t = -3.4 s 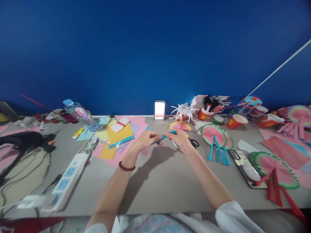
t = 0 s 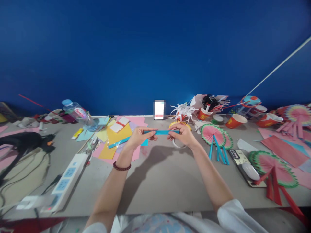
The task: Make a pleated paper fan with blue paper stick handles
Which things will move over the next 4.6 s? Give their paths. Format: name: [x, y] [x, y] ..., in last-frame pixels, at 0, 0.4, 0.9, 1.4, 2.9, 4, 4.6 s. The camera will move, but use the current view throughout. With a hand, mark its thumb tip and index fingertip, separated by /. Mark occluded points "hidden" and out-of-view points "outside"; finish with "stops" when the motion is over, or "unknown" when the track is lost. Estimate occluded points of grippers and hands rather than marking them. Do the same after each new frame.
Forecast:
left hand: [156, 132]/[158, 129] [154, 132]/[156, 130] [154, 136]/[155, 134] [154, 135]/[156, 134] [156, 140]/[158, 137] [166, 139]/[167, 141] [167, 137]/[165, 140]
right hand: [169, 133]/[169, 130] [173, 132]/[170, 130] [176, 134]/[173, 132] [175, 129]/[171, 128] [176, 136]/[173, 135] [167, 137]/[166, 132] [169, 131]/[168, 133]

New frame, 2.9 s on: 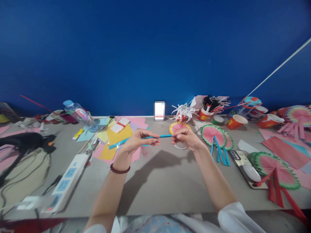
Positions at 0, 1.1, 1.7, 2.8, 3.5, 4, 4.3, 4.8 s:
left hand: [156, 140]/[159, 137] [167, 140]/[167, 142] [167, 138]/[166, 141] [167, 137]/[166, 143] stops
right hand: [176, 136]/[173, 135] [167, 138]/[166, 132] [170, 132]/[169, 133] [168, 132]/[167, 135] [169, 130]/[167, 136] [168, 133]/[170, 137] stops

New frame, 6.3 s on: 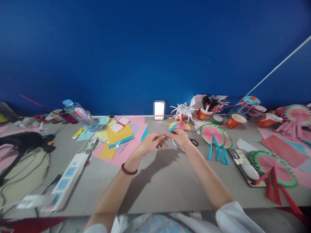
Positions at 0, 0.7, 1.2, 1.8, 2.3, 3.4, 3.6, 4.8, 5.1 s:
blue paper strip: [169, 132] [171, 130] [171, 130] [173, 129] [174, 127] [163, 141] [164, 140] [147, 129] [151, 133]
left hand: [167, 136]/[168, 141] [167, 136]/[167, 143] [166, 135]/[168, 141] [167, 135]/[166, 142] [167, 139]/[170, 139] [161, 132]/[158, 134] [159, 129]/[158, 133] [141, 121]/[138, 124] [144, 122]/[142, 125]
right hand: [164, 134]/[166, 137] [166, 130]/[170, 134] [165, 134]/[165, 136] [165, 132]/[167, 134] [166, 131]/[166, 135] [162, 137]/[159, 143] [162, 135]/[160, 142] [155, 138]/[153, 145] [156, 143]/[151, 145]

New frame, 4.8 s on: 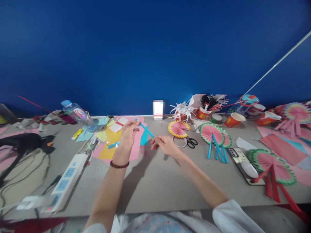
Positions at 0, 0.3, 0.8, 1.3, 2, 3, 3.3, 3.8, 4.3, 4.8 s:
blue paper strip: [145, 129] [149, 133] [137, 139] [151, 138] [146, 138] [142, 138] [143, 138] [146, 138] [147, 139] [144, 138]
white tape roll: [179, 141] [179, 141] [179, 141] [176, 147] [159, 134] [155, 134] [155, 129] [155, 126] [156, 127] [156, 130]
left hand: [140, 121]/[137, 124] [142, 122]/[140, 126] [145, 122]/[142, 126] [164, 139]/[163, 138] [162, 139]/[159, 137] [157, 134]/[157, 135] [159, 136]/[157, 134] [162, 138]/[158, 136] [163, 137]/[159, 136] [159, 136]/[157, 135]
right hand: [154, 138]/[151, 145] [155, 143]/[150, 145] [183, 150]/[181, 146] [185, 147]/[182, 147] [171, 134]/[168, 124] [165, 137]/[164, 135] [166, 132]/[162, 130] [168, 130]/[164, 127] stops

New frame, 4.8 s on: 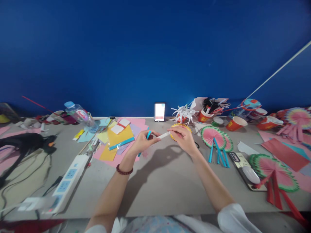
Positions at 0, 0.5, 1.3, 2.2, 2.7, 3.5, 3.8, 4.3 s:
blue paper strip: [146, 140] [141, 140] [155, 139] [151, 147] [151, 145] [150, 146] [149, 146] [146, 145]
black-handled scissors: [196, 145] [196, 145] [196, 145] [196, 145] [191, 145] [192, 149] [192, 151] [179, 140]
left hand: [161, 139]/[159, 138] [154, 130]/[155, 131] [167, 140]/[165, 131] [166, 137]/[163, 134] [165, 138]/[163, 134] [166, 141]/[164, 134] [166, 141]/[164, 134] [162, 140]/[160, 132]
right hand: [172, 132]/[167, 131] [171, 136]/[163, 134] [166, 134]/[165, 133] [167, 135]/[162, 128] [193, 145]/[192, 142] unknown

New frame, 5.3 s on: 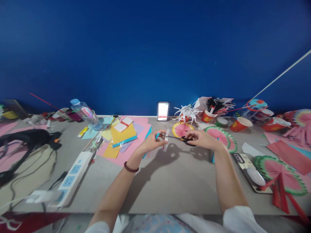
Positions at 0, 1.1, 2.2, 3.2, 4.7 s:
white tape roll: [166, 140] [166, 141] [167, 141] [167, 141] [169, 147]
black-handled scissors: [183, 139] [183, 140] [183, 139] [184, 140] [178, 133]
left hand: [169, 142]/[168, 134] [169, 143]/[168, 135] [170, 143]/[168, 136] [170, 144]/[169, 136] [172, 148]/[171, 132]
right hand: [187, 142]/[186, 141] [187, 143]/[184, 141] [187, 143]/[184, 142] [187, 143]/[185, 141] [172, 134]/[176, 130]

